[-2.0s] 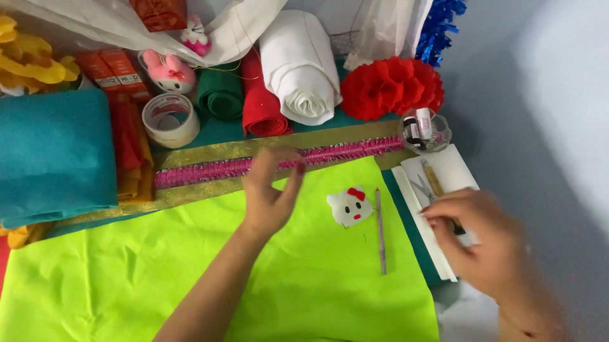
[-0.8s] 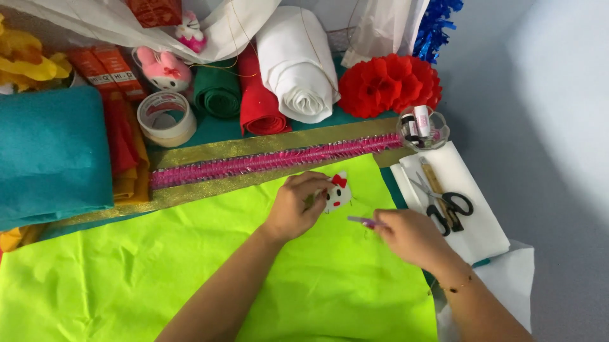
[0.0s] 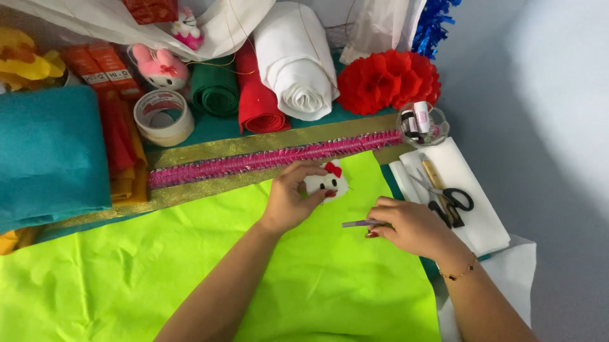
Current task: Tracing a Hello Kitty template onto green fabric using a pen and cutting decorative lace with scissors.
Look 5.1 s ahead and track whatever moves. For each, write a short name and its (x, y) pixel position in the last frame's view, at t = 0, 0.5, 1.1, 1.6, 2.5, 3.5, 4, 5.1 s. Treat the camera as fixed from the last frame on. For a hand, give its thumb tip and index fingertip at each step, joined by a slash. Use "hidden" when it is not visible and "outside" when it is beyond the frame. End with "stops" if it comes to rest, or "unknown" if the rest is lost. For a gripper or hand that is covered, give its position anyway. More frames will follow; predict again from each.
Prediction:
white felt Hello Kitty face: (325, 181) (353, 211) (345, 188) (354, 179) (353, 175) stops
purple pen: (364, 223) (399, 196) (468, 142) (407, 123) (405, 121) (388, 119) (400, 176) (376, 184)
left hand: (326, 190)/(325, 175) (357, 224)/(359, 209) (365, 230)/(364, 194) (375, 223)/(372, 188) (352, 191)/(359, 182) (374, 218)/(367, 171) (360, 198)/(361, 177) (348, 189)/(353, 184)
right hand: (375, 231)/(369, 227) (582, 188)/(587, 187) (449, 117)/(415, 122) (379, 135)/(368, 137) (385, 126)/(369, 127) (370, 134)/(367, 138) (399, 189)/(396, 179) (448, 211)/(461, 218)

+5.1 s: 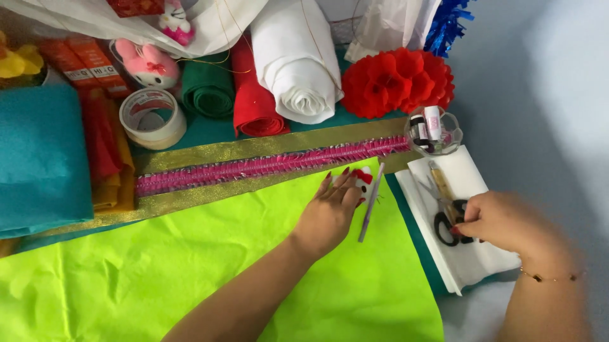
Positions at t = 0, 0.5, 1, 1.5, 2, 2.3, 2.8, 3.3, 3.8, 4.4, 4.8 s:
black-handled scissors: (445, 209) (445, 206) (470, 191) (423, 217) (415, 212) (415, 210) (416, 205) (469, 179) (424, 195) (423, 194) (417, 194)
left hand: (350, 200)/(355, 195) (351, 213)/(381, 200) (349, 212)/(371, 194) (345, 198)/(361, 182) (348, 199)/(361, 183) (345, 199)/(363, 183) stops
right hand: (457, 227)/(471, 235) (451, 227)/(467, 203) (479, 213)/(483, 205) (428, 237)/(446, 224) (419, 228)/(440, 226) (421, 223)/(443, 227) (427, 216)/(444, 223) (457, 188)/(487, 164) (437, 213)/(438, 188) (438, 207)/(435, 185) (434, 204)/(430, 188)

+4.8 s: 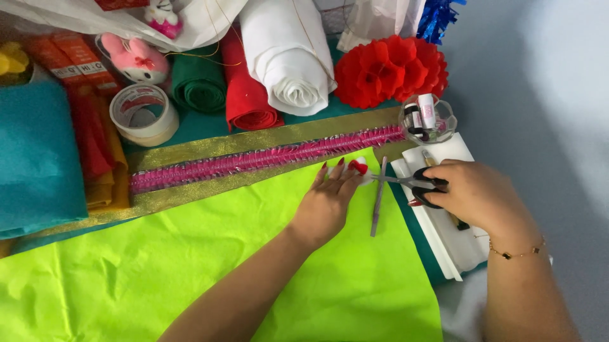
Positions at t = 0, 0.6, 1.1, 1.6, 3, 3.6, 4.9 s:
black-handled scissors: (412, 183) (417, 179) (416, 180) (409, 182) (453, 190) stops
right hand: (430, 193)/(425, 177) (435, 190)/(432, 173) (433, 190)/(428, 171) (427, 191)/(420, 179) (375, 182)/(378, 178) (519, 149)/(576, 96) (378, 178)/(377, 177)

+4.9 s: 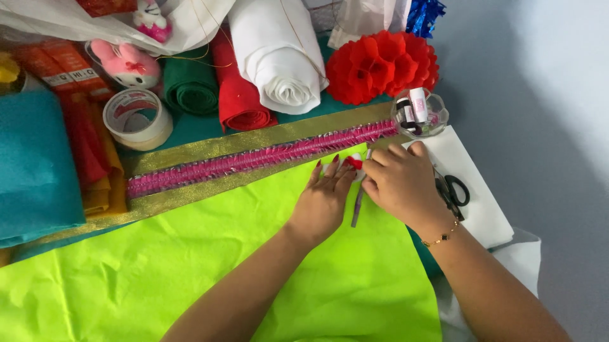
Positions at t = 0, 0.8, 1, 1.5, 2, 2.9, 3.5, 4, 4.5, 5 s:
purple pen: (361, 188) (361, 188) (361, 188) (360, 189) (372, 174) (389, 139) (393, 141) (396, 108) (380, 113) (376, 113)
left hand: (343, 184)/(354, 171) (343, 185)/(353, 172) (346, 186)/(358, 173) (346, 190)/(357, 176) (347, 186)/(356, 175) (346, 189)/(354, 177) (349, 183)/(358, 169) (367, 204)/(365, 172) (368, 207)/(365, 172) (368, 207)/(369, 175)
right hand: (372, 173)/(370, 171) (378, 173)/(375, 171) (382, 168)/(380, 166) (369, 167)/(364, 163) (390, 155)/(384, 157) (374, 142)/(370, 137) (374, 139)/(371, 130) (374, 130)/(372, 130) (361, 133)/(359, 135) (360, 137)/(357, 135)

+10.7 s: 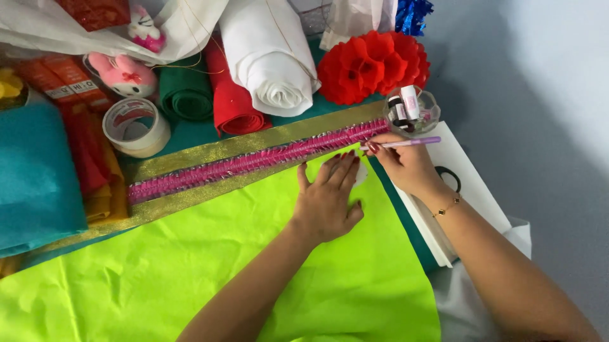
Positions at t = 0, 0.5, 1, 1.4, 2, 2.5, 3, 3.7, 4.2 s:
left hand: (356, 206)/(356, 162) (359, 208)/(358, 163) (359, 209)/(362, 167) (359, 208)/(363, 168) (364, 207)/(364, 169) (364, 208)/(364, 169) (363, 207)/(368, 172) stops
right hand: (371, 149)/(365, 144) (374, 149)/(367, 145) (373, 152)/(368, 148) (373, 150)/(368, 146) (373, 153)/(366, 148) (374, 157)/(367, 152) (375, 152)/(369, 149) (374, 156)/(367, 151) (374, 159)/(370, 156)

